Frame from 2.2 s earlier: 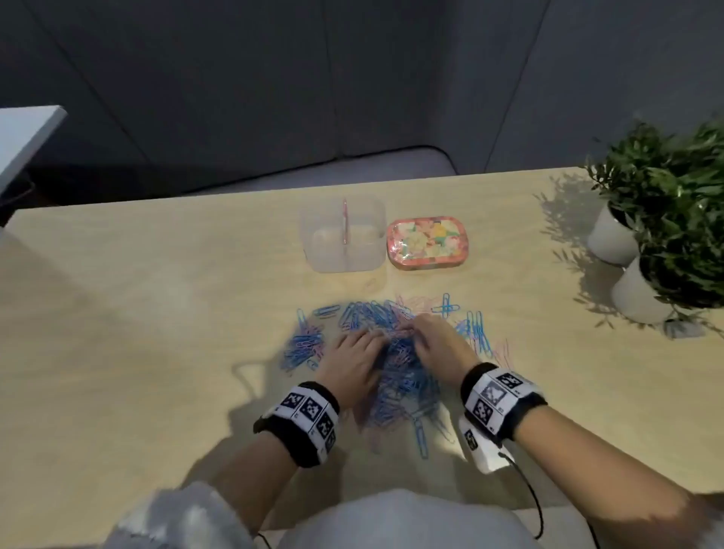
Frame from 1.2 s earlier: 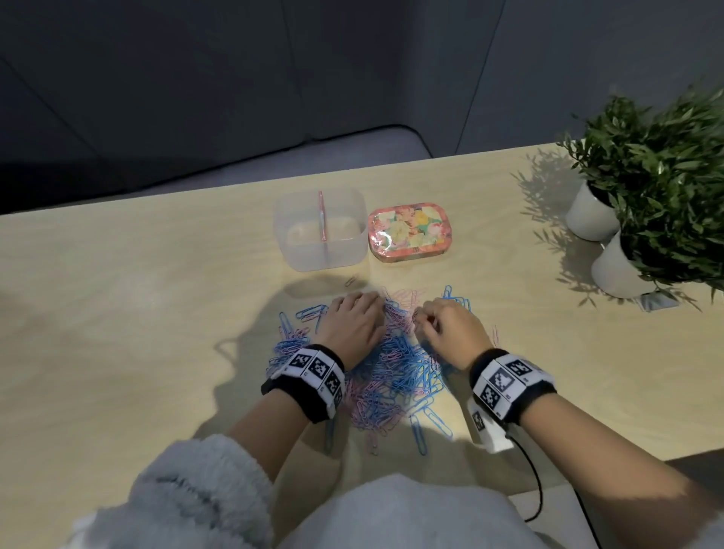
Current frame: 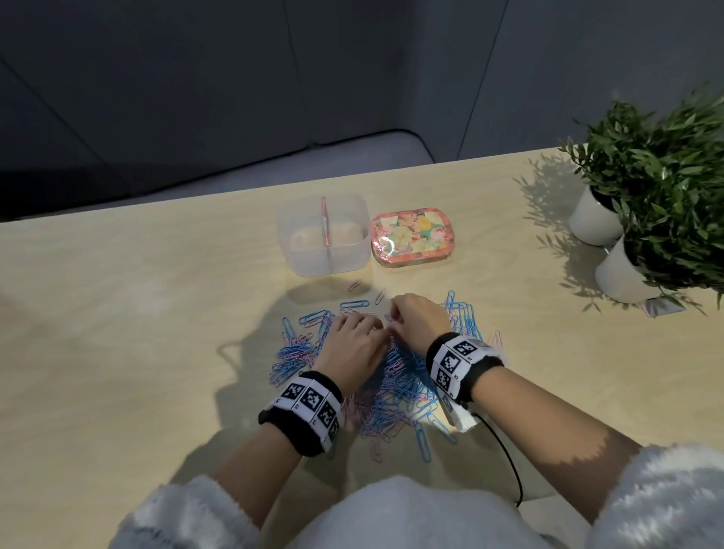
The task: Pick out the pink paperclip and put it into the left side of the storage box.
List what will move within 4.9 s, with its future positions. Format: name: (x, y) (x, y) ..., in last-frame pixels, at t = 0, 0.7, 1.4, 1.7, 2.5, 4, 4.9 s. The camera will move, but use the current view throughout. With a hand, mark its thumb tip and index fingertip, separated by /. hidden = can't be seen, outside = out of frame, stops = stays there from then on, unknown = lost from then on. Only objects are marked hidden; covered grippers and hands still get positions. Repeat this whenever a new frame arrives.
pile of blue and pink paperclips: (390, 379) (390, 371) (373, 375) stops
small bunch of pink paperclips: hidden (413, 305) (398, 277) (311, 222) hidden hidden hidden
pink paperclip: hidden hidden hidden hidden (411, 309) (320, 222) hidden
left hand: (384, 346)/(378, 347) (390, 316)/(388, 287) (371, 315)/(374, 305) (359, 321)/(362, 313) (359, 334)/(360, 327) (365, 326)/(364, 315) (309, 235)/(314, 230)
right hand: (390, 317)/(395, 315) (418, 333)/(410, 293) (404, 284)/(412, 285) (315, 234)/(317, 234) (419, 319)/(417, 322) (321, 232)/(326, 232) (409, 320)/(400, 326)

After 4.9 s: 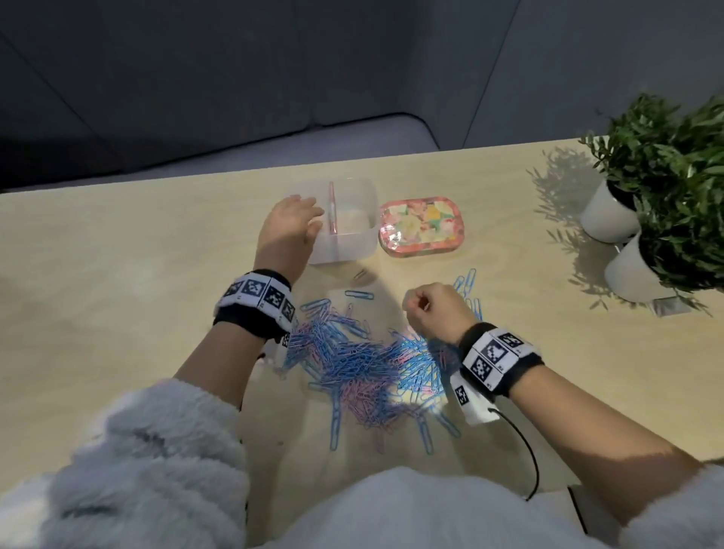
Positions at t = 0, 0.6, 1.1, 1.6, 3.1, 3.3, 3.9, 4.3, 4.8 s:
pile of blue and pink paperclips: (376, 366) (352, 373) (359, 377) stops
pink paperclip: hidden hidden hidden (284, 301) (297, 223) (311, 212) hidden hidden hidden
pink paperclip: hidden hidden hidden (373, 292) (321, 210) (342, 221) hidden hidden hidden
pink paperclip: hidden hidden hidden hidden hidden hidden (337, 318) (340, 315) (324, 271)
left hand: (317, 220)/(321, 216) (320, 351)/(314, 347) (323, 303)/(318, 302) (275, 294)/(277, 297) (290, 224)/(295, 222) (306, 196)/(308, 196) (305, 308)/(307, 305) (300, 342)/(308, 329) (299, 340)/(301, 330)
right hand: (416, 312)/(407, 317) (349, 327)/(353, 324) (403, 303)/(399, 304) (380, 291)/(378, 292) (330, 206)/(315, 206) (356, 214)/(337, 216) (363, 281)/(357, 284) (344, 316)/(347, 314) (357, 314)/(354, 310)

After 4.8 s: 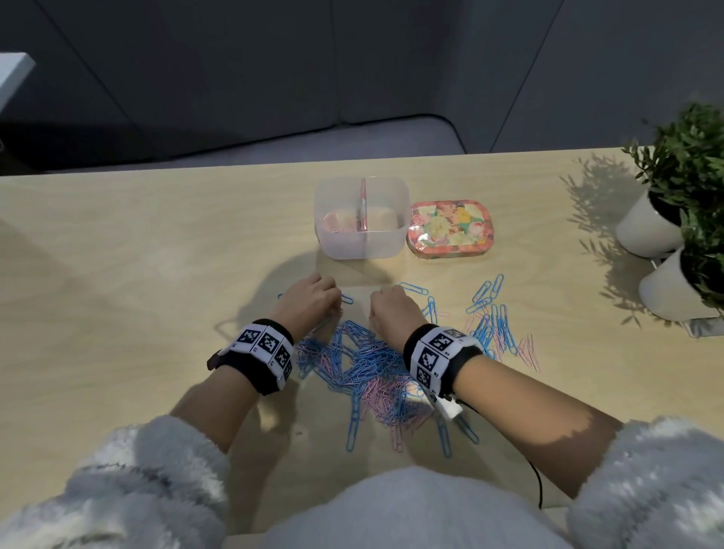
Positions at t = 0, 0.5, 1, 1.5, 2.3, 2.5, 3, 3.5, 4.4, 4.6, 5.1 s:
pile of blue and pink paperclips: (379, 372) (379, 372) (379, 372) (379, 372) (379, 372) (379, 372) (379, 372) (379, 372) (364, 390) (368, 391) (367, 383)
pink paperclip: (353, 267) (340, 213) hidden hidden hidden hidden hidden hidden hidden hidden hidden
pink paperclip: hidden (336, 312) (332, 317) (335, 315) (333, 219) hidden hidden hidden hidden hidden hidden
pink paperclip: hidden hidden hidden (349, 318) (367, 303) (349, 226) hidden hidden hidden hidden hidden
left hand: (322, 333)/(325, 324) (332, 307)/(331, 302) (329, 313)/(328, 305) (329, 311)/(328, 305) (326, 215)/(332, 217) (295, 282)/(299, 278) (299, 323)/(294, 328) (300, 332)/(298, 330) (297, 339)/(295, 335) (290, 338)/(289, 331) (300, 331)/(292, 320)
right hand: (381, 312)/(378, 308) (349, 205)/(342, 206) (356, 334)/(359, 326) (355, 317)/(357, 314) (370, 307)/(367, 306) (357, 223)/(351, 226) (320, 314)/(317, 311) (315, 336)/(323, 332) (320, 349)/(313, 345) (349, 341)/(341, 344) (308, 326)/(310, 308)

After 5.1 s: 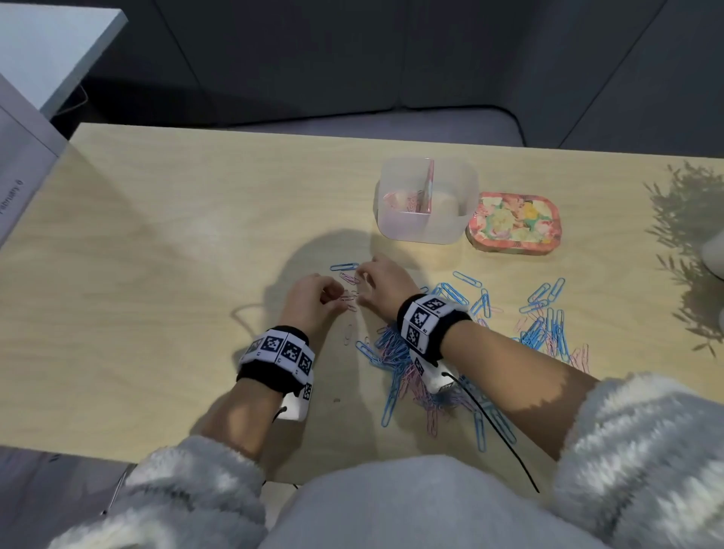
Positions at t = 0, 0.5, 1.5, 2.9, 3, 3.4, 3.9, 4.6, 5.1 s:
pile of blue and pink paperclips: (413, 364) (413, 364) (413, 364) (437, 364) (437, 367) (448, 370) stops
pink paperclip: (348, 277) (369, 268) (415, 245) hidden hidden hidden hidden hidden hidden
small bunch of pink paperclips: (347, 301) (345, 297) (406, 198) hidden hidden hidden hidden hidden hidden
small bunch of pink paperclips: hidden hidden hidden hidden hidden (388, 333) (376, 334) (381, 330) (422, 197)
pink paperclip: hidden hidden hidden hidden hidden hidden hidden (371, 333) (383, 315)
left hand: (349, 304)/(342, 292) (341, 304)/(340, 302) (406, 185)/(400, 195) (389, 332)/(382, 327) (384, 320)/(380, 320) (362, 320)/(352, 316) (360, 338)/(349, 330) (372, 344)/(372, 323) (380, 331)/(383, 314)
right hand: (358, 301)/(361, 284) (349, 299)/(350, 298) (429, 255)/(430, 255) (447, 309)/(437, 310) (429, 312)/(417, 312) (416, 352)/(411, 354) (382, 327)/(381, 318) (392, 327)/(393, 324) (423, 195)/(424, 197)

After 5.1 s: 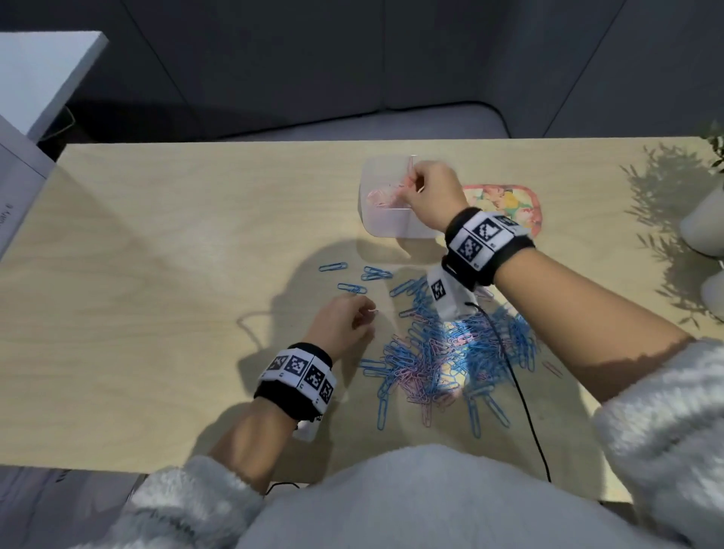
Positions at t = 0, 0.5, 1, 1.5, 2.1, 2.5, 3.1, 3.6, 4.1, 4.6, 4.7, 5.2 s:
pink paperclip: (372, 311) (371, 320) (378, 261) (386, 199) hidden hidden hidden hidden hidden hidden hidden hidden
left hand: (371, 326)/(373, 309) (365, 326)/(367, 317) (357, 320)/(354, 325) (381, 181)/(382, 193) (403, 308)/(401, 306) (413, 305)/(413, 303) (383, 295)/(388, 294) (394, 293)/(383, 290) (379, 266)/(377, 274) (366, 264)/(372, 272) (369, 272)/(378, 277) (389, 282)/(378, 284)
right hand: (402, 190)/(403, 192) (403, 312)/(397, 315) (409, 342)/(409, 345) (430, 330)/(426, 329) (437, 318)/(438, 314) (481, 303)/(474, 300) (464, 311)/(459, 312) (466, 319)/(456, 317) (498, 287)/(492, 292) (465, 288)/(471, 301) (476, 295)/(479, 307) (473, 304)/(470, 301)

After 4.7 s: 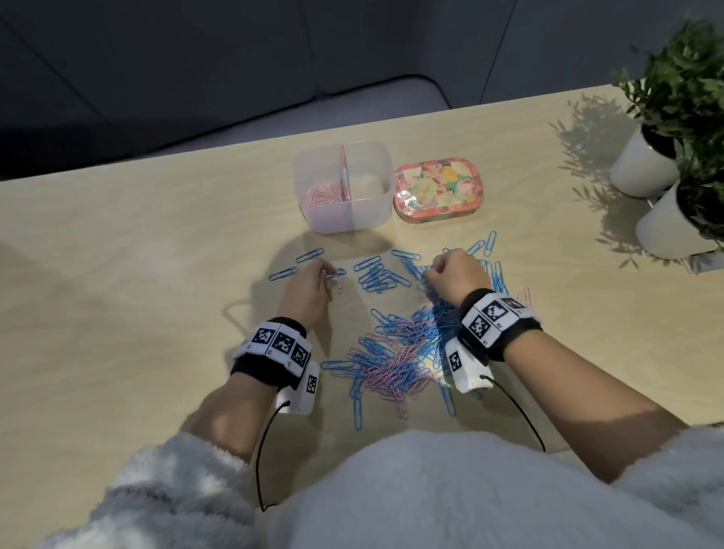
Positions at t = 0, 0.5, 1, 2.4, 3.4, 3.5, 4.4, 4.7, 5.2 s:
small bunch of pink paperclips: hidden hidden hidden (452, 268) (383, 256) (364, 224) hidden hidden hidden
small bunch of pink paperclips: hidden (431, 282) (425, 289) (468, 273) (448, 287) (440, 282) (327, 186) hidden hidden
left hand: (320, 273)/(332, 276) (343, 279)/(333, 283) (346, 281)/(342, 284) (429, 283)/(442, 278) (384, 266)/(387, 259) (367, 233)/(366, 224) (331, 274)/(342, 276) (361, 283)/(367, 280) (389, 280)/(384, 274)
right hand: (432, 276)/(436, 288) (429, 286)/(425, 283) (419, 288)/(424, 288) (472, 272)/(475, 284) (447, 295)/(452, 297) (439, 291)/(448, 291) (325, 163)/(319, 163) (390, 168)/(382, 171) (418, 305)/(419, 303)

